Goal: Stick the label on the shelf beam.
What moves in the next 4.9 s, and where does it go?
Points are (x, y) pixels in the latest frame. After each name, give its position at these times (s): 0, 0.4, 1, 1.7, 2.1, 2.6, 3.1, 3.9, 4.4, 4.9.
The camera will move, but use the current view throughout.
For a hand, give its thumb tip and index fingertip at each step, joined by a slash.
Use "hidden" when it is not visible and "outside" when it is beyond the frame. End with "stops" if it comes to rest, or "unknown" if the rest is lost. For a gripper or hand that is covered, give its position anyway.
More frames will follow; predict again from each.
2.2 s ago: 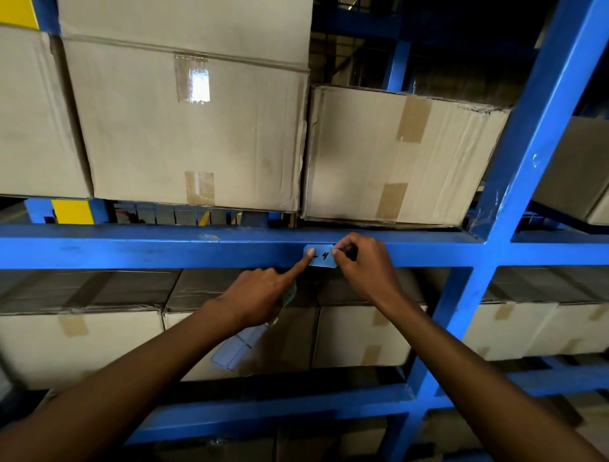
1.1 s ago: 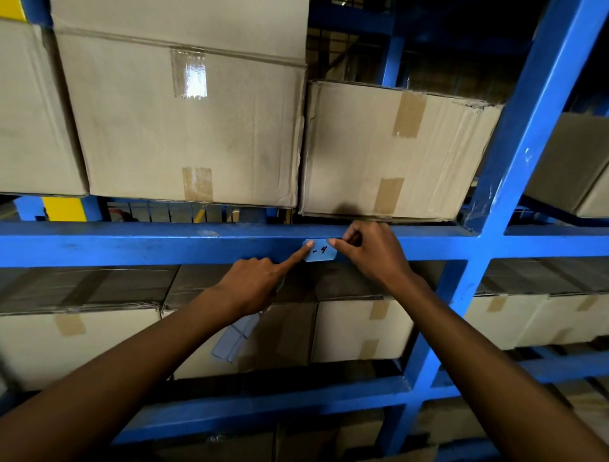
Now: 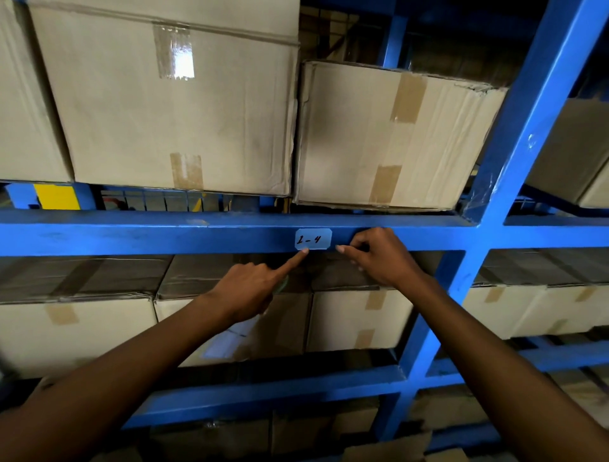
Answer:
green label marked 1-3: hidden (407, 261) outside outside outside outside outside outside outside outside
tan label marked 1-5: hidden (399, 289) outside outside outside outside outside hidden hidden hidden
white label backing sheet: (236, 333) (371, 296) (576, 261) outside outside outside outside outside outside outside
left hand: (276, 287)/(302, 240) (377, 267)/(369, 207) (573, 232)/(576, 166) outside outside outside outside outside outside outside
right hand: (339, 246)/(349, 257) (423, 238)/(422, 246) outside/(604, 197) outside outside outside outside outside outside outside

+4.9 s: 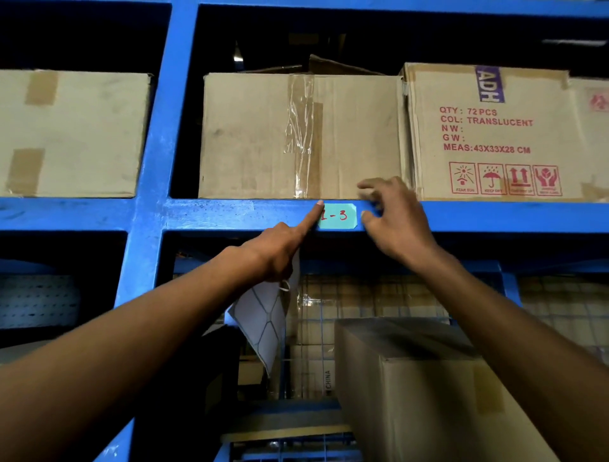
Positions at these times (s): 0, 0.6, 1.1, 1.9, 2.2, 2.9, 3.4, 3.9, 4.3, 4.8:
tan label marked 1-5: hidden hidden (343, 332) (348, 351) (341, 355) outside outside outside outside outside
white label backing sheet: (265, 312) (263, 347) (325, 359) (318, 391) (301, 397) outside outside outside outside outside
left hand: (285, 266)/(322, 196) (288, 287)/(320, 213) (319, 316)/(284, 242) (315, 322)/(269, 241) (293, 333)/(264, 248) outside outside outside outside outside
right hand: (364, 213)/(359, 185) (375, 259)/(357, 221) (373, 338)/(364, 310) (351, 355)/(338, 305) (343, 363)/(337, 356) outside/(314, 387) outside outside outside outside

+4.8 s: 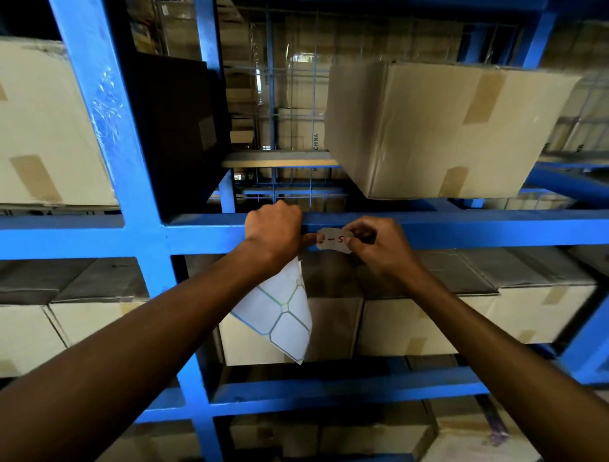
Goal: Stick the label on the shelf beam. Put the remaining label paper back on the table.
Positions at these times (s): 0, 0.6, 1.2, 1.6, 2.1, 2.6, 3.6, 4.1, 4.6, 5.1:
white label backing sheet: (278, 307) (278, 304) (277, 304) (274, 305) (276, 305) (271, 309) (232, 320) outside hidden hidden
left hand: (320, 232)/(291, 221) (320, 232)/(294, 225) (320, 231)/(293, 222) (318, 232)/(292, 223) (320, 230)/(290, 224) (321, 240)/(293, 229) (235, 273)/(239, 255) (173, 452)/(203, 407) unknown
right hand: (344, 238)/(342, 231) (345, 237)/(347, 220) (347, 234)/(352, 202) (352, 232)/(361, 206) (351, 230)/(355, 213) (344, 245)/(361, 218) (270, 317)/(278, 305) outside unknown

